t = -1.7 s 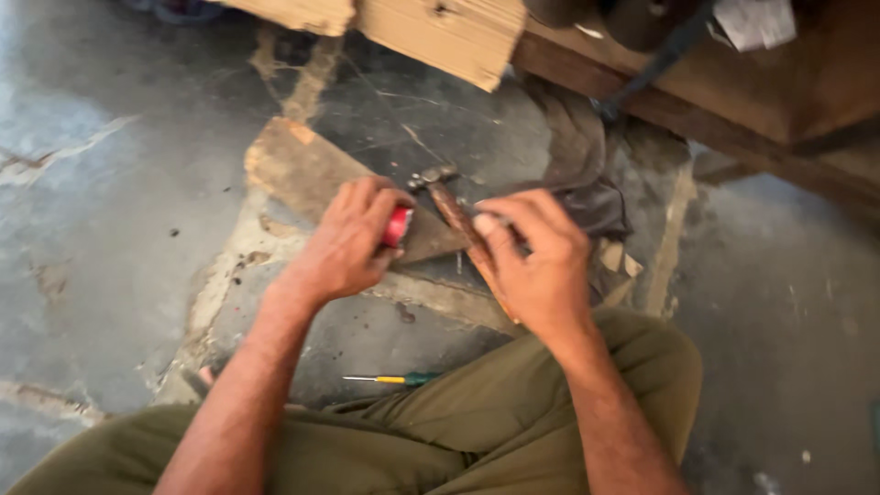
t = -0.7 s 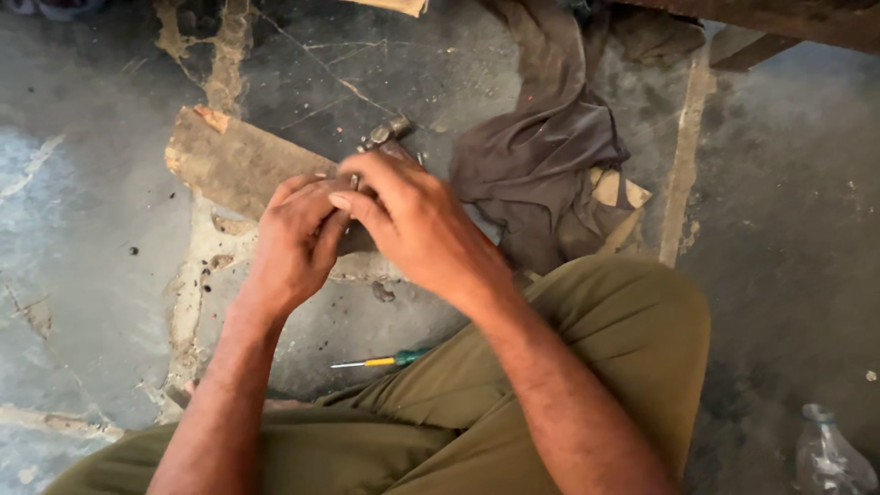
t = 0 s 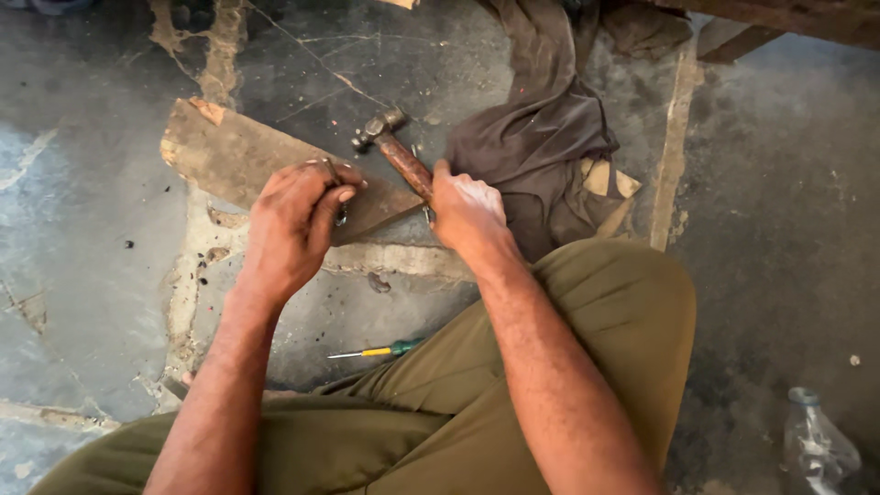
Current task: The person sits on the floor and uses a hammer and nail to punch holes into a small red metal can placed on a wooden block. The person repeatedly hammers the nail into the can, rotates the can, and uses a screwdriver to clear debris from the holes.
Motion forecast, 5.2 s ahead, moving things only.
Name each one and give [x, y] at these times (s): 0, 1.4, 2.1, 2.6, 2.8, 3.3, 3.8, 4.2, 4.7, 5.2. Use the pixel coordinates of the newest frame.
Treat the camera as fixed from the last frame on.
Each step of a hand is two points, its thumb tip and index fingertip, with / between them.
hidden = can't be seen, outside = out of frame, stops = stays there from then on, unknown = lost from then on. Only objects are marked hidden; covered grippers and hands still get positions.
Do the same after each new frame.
ball-peen hammer with wooden handle: [419, 179] [398, 233] [462, 215] [412, 230] [415, 226] [428, 231] [444, 195] [403, 191] [345, 234] [365, 219]
left hand: [347, 191]/[351, 182] [329, 181]/[331, 168] [334, 181]/[338, 170] [333, 183]/[334, 171] [334, 182]/[333, 169] [335, 185]/[337, 176] [331, 180]/[334, 172] stops
right hand: [440, 222]/[446, 184] [415, 283]/[428, 201] [461, 295]/[490, 189] [427, 307]/[448, 206] [429, 308]/[451, 207] [413, 304]/[453, 168] [447, 313]/[491, 171] [422, 287]/[461, 170] [371, 305]/[377, 183] [392, 284]/[404, 183]

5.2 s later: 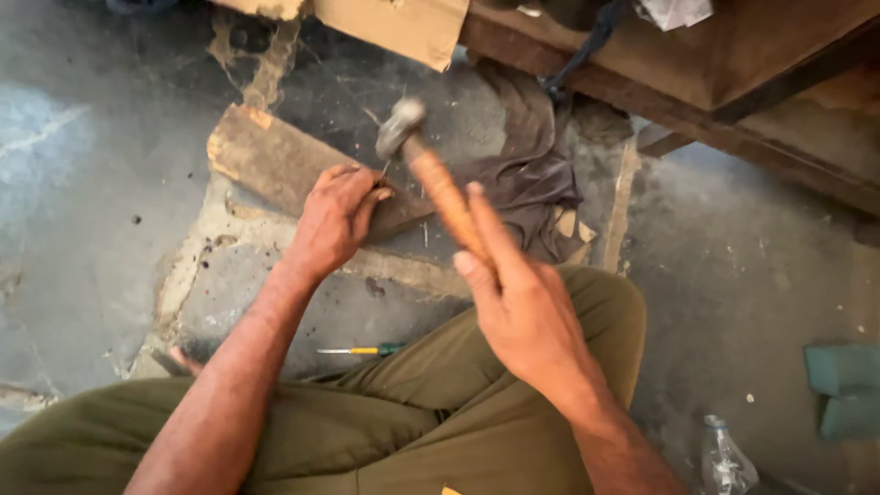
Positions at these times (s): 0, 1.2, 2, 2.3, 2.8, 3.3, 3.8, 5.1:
ball-peen hammer with wooden handle: [448, 203] [501, 200] [482, 211] [455, 208] [442, 232] [500, 168] [483, 199] [481, 182]
thick dark metal nail: [382, 172] [388, 169] [387, 173] [388, 174] [382, 182] [395, 177] [408, 173] [355, 198]
left hand: [384, 192]/[384, 180] [388, 189]/[389, 182] [386, 190]/[388, 181] [384, 192]/[389, 179] [381, 194]/[381, 182] [378, 221]/[392, 209] [395, 197]/[387, 193] [368, 185]/[372, 179]
right hand: [461, 256]/[481, 181] [500, 252]/[521, 190] [490, 269]/[506, 208] [467, 265]/[482, 191] [460, 276]/[470, 212] [491, 163]/[490, 130] [485, 190]/[482, 169] [487, 180]/[477, 159]

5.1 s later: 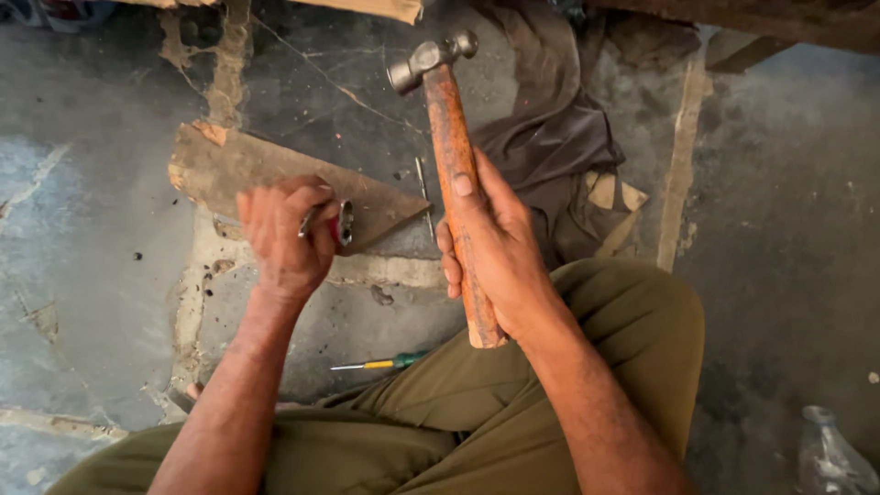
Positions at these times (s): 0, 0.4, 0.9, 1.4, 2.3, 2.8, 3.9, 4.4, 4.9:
ball-peen hammer with wooden handle: [458, 179] [458, 180] [456, 183] [454, 182] [450, 186] [445, 177] [464, 216] [454, 219] [446, 241]
thick dark metal nail: [308, 221] [284, 216] [304, 212] [291, 206] [330, 188] [330, 190] [317, 190] [327, 186] [334, 189]
left hand: [325, 198]/[322, 196] [318, 201]/[319, 191] [324, 193]/[315, 185] [323, 187]/[321, 179] [349, 199]/[347, 196] [349, 203]/[349, 194] [340, 202]/[340, 192] [346, 204]/[342, 197] [349, 205]/[341, 199]
right hand: [457, 182]/[453, 140] [457, 182]/[452, 143] [454, 186]/[453, 146] [452, 186]/[450, 149] [452, 187]/[451, 148] [446, 239]/[463, 151] [471, 294]/[503, 195] [463, 292]/[485, 198] [455, 324]/[491, 206]

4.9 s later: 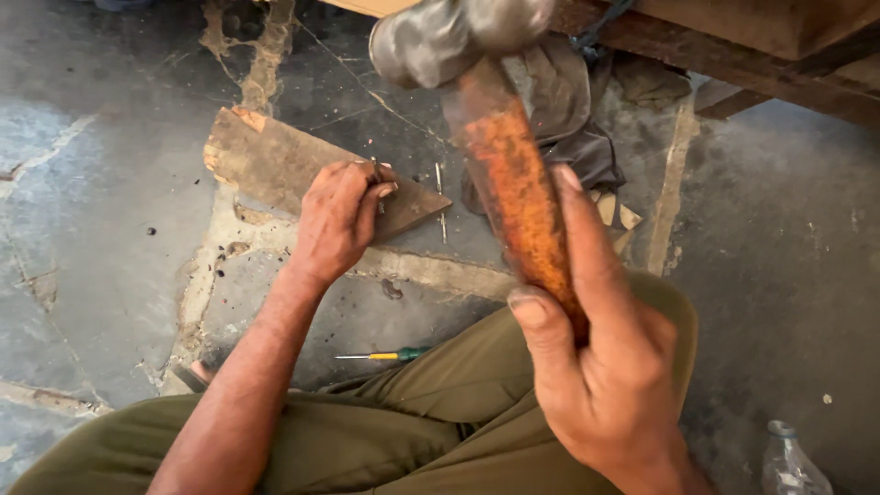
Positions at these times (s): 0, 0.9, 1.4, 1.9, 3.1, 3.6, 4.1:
ball-peen hammer with wooden handle: [523, 206] [504, 204] [461, 222] [456, 218] [495, 218] [496, 224] [488, 228]
right hand: [520, 282]/[568, 178] [520, 291]/[551, 196] [483, 294]/[499, 207] [476, 284]/[489, 193] [511, 297]/[539, 208] [511, 302]/[540, 212] [502, 306]/[529, 213]

